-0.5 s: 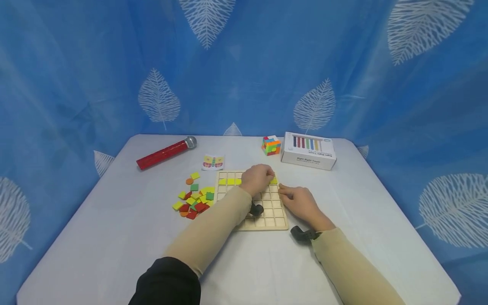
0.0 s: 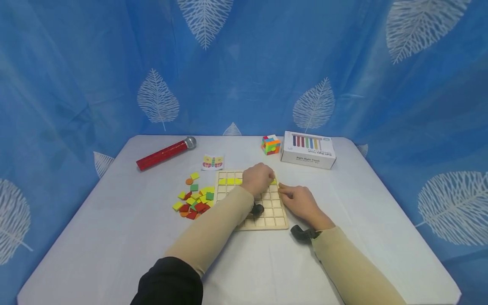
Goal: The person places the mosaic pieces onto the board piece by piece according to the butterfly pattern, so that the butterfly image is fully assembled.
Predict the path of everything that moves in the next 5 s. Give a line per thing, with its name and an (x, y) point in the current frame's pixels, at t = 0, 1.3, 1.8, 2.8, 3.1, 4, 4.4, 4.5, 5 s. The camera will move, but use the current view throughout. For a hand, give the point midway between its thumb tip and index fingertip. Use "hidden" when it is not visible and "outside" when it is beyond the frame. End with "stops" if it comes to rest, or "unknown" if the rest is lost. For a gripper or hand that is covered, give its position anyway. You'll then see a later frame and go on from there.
yellow square tile: (195, 175) (195, 175) (195, 175) (194, 180) (193, 179) (221, 186) stops
left hand: (274, 179) (185, 182) (181, 193) (191, 180) (191, 181) (220, 184) (222, 187) stops

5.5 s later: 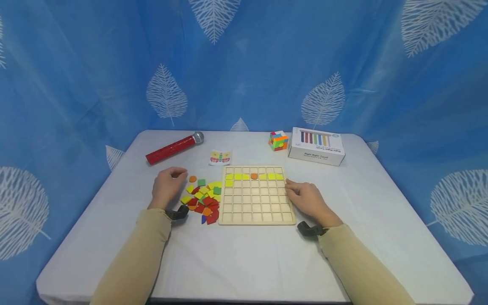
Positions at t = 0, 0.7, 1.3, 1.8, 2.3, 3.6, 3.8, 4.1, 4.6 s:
orange round tile: (192, 179) (194, 179) (230, 182) (239, 184) stops
left hand: (187, 173) (194, 178) (230, 180) (239, 182) (238, 183) (201, 190) (203, 192) (206, 192) (203, 186)

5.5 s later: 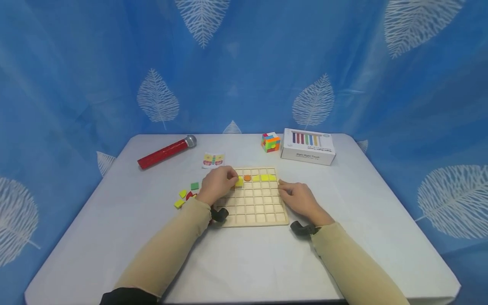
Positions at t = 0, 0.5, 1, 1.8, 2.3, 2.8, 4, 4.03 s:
green square tile: (194, 186) (194, 186) (195, 186) (195, 186) (197, 185) (239, 184) (248, 185) (248, 185)
left hand: (238, 181) (239, 184) (206, 175) (194, 186) (196, 182) (236, 182) stops

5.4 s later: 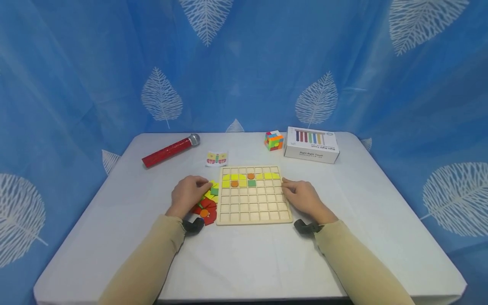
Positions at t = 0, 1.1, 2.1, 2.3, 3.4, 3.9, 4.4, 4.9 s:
yellow square tile: (211, 184) (262, 182) stops
orange round tile: (206, 188) (206, 188) hidden hidden (203, 188) (213, 184) (259, 186) (270, 184)
left hand: (210, 185) (260, 180) (234, 178) (211, 180) (203, 189) (213, 183) (257, 183) (268, 181)

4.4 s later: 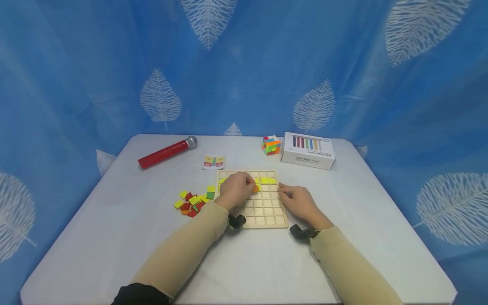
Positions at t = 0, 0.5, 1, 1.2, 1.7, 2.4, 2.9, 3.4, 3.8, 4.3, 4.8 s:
orange round tile: (255, 190) (266, 187) stops
yellow square tile: (211, 189) (211, 189) (211, 189) (211, 189) (211, 189) (210, 188) (211, 186) (256, 185) (274, 184) stops
left hand: (254, 187) (265, 185) (265, 186) (251, 183) (205, 186) (208, 191) (209, 185) (254, 183) (272, 182) (273, 185) (234, 180)

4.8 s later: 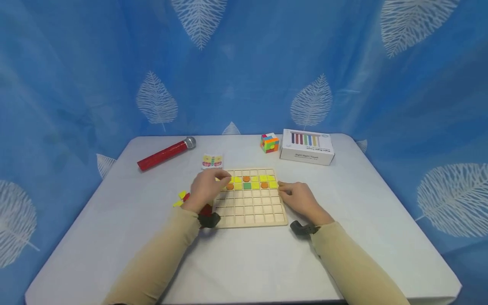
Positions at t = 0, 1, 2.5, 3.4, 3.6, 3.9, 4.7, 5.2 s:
yellow quarter-circle tile: (182, 194) (182, 195) (219, 195) stops
left hand: (231, 179) (183, 195) (221, 200) (222, 198) (225, 199) (223, 199) (220, 196) (189, 186)

